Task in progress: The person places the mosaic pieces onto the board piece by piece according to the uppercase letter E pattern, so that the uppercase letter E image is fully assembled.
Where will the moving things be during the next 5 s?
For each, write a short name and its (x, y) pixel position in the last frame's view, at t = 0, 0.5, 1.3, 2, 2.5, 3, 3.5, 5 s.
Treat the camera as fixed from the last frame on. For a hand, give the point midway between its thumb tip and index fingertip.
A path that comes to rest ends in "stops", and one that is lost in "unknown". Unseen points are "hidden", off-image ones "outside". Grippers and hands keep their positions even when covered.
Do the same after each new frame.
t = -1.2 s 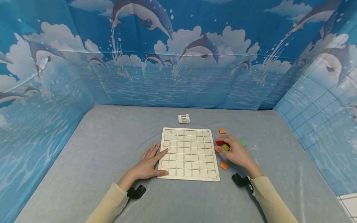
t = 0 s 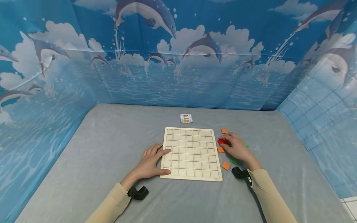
red square mosaic tile: (221, 142) (223, 142) (220, 142) (196, 138) (186, 137) (182, 138) stops
right hand: (225, 142) (226, 143) (224, 144) (202, 139) (192, 137) stops

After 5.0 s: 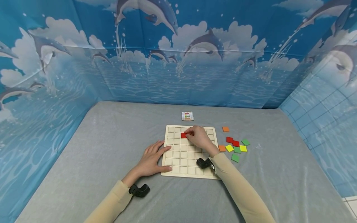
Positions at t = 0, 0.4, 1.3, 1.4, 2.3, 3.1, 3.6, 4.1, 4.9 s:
red square mosaic tile: (229, 139) (229, 139) hidden hidden (230, 139) (226, 137) (215, 138) (205, 139) (197, 140)
right hand: (191, 135) (192, 137) (219, 137) (222, 137) (233, 140) (229, 138) (221, 138) (211, 140) (203, 139)

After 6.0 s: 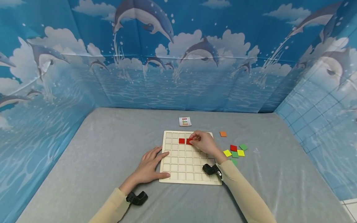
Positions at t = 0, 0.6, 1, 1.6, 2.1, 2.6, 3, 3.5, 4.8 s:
right hand: (195, 141) (194, 141) (193, 141) (196, 142) (213, 142) (231, 144) (236, 147) (238, 148) (234, 148)

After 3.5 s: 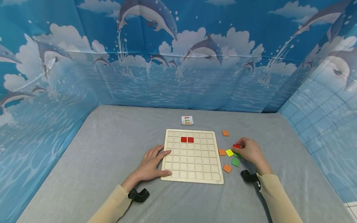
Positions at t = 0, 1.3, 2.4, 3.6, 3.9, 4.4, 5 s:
red square mosaic tile: (237, 146) (230, 146) (201, 140) (198, 141) stops
right hand: (240, 148) (236, 148) (208, 140) (202, 141) (204, 144) (218, 148) (234, 155)

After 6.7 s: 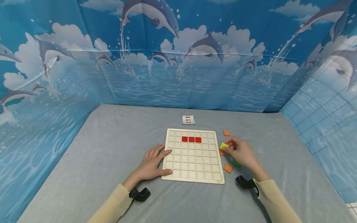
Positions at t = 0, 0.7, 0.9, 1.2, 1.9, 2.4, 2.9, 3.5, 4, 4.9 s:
yellow square mosaic tile: (224, 146) (204, 143) (198, 143) (190, 144) (185, 145) stops
right hand: (229, 147) (210, 144) (204, 143) (197, 144) (191, 144) (191, 144) (191, 145) (199, 151) (222, 146) (240, 161)

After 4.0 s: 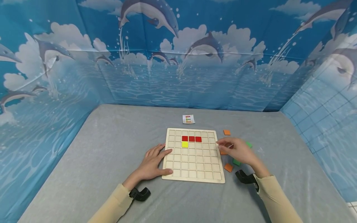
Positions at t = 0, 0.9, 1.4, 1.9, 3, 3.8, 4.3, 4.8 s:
green square mosaic tile: (237, 162) (237, 160) (237, 162) (235, 160) (231, 155) (206, 151) (191, 151) (185, 150)
right hand: (222, 146) (240, 160) (242, 163) (240, 161) (237, 155) (213, 151) (198, 151) (191, 150)

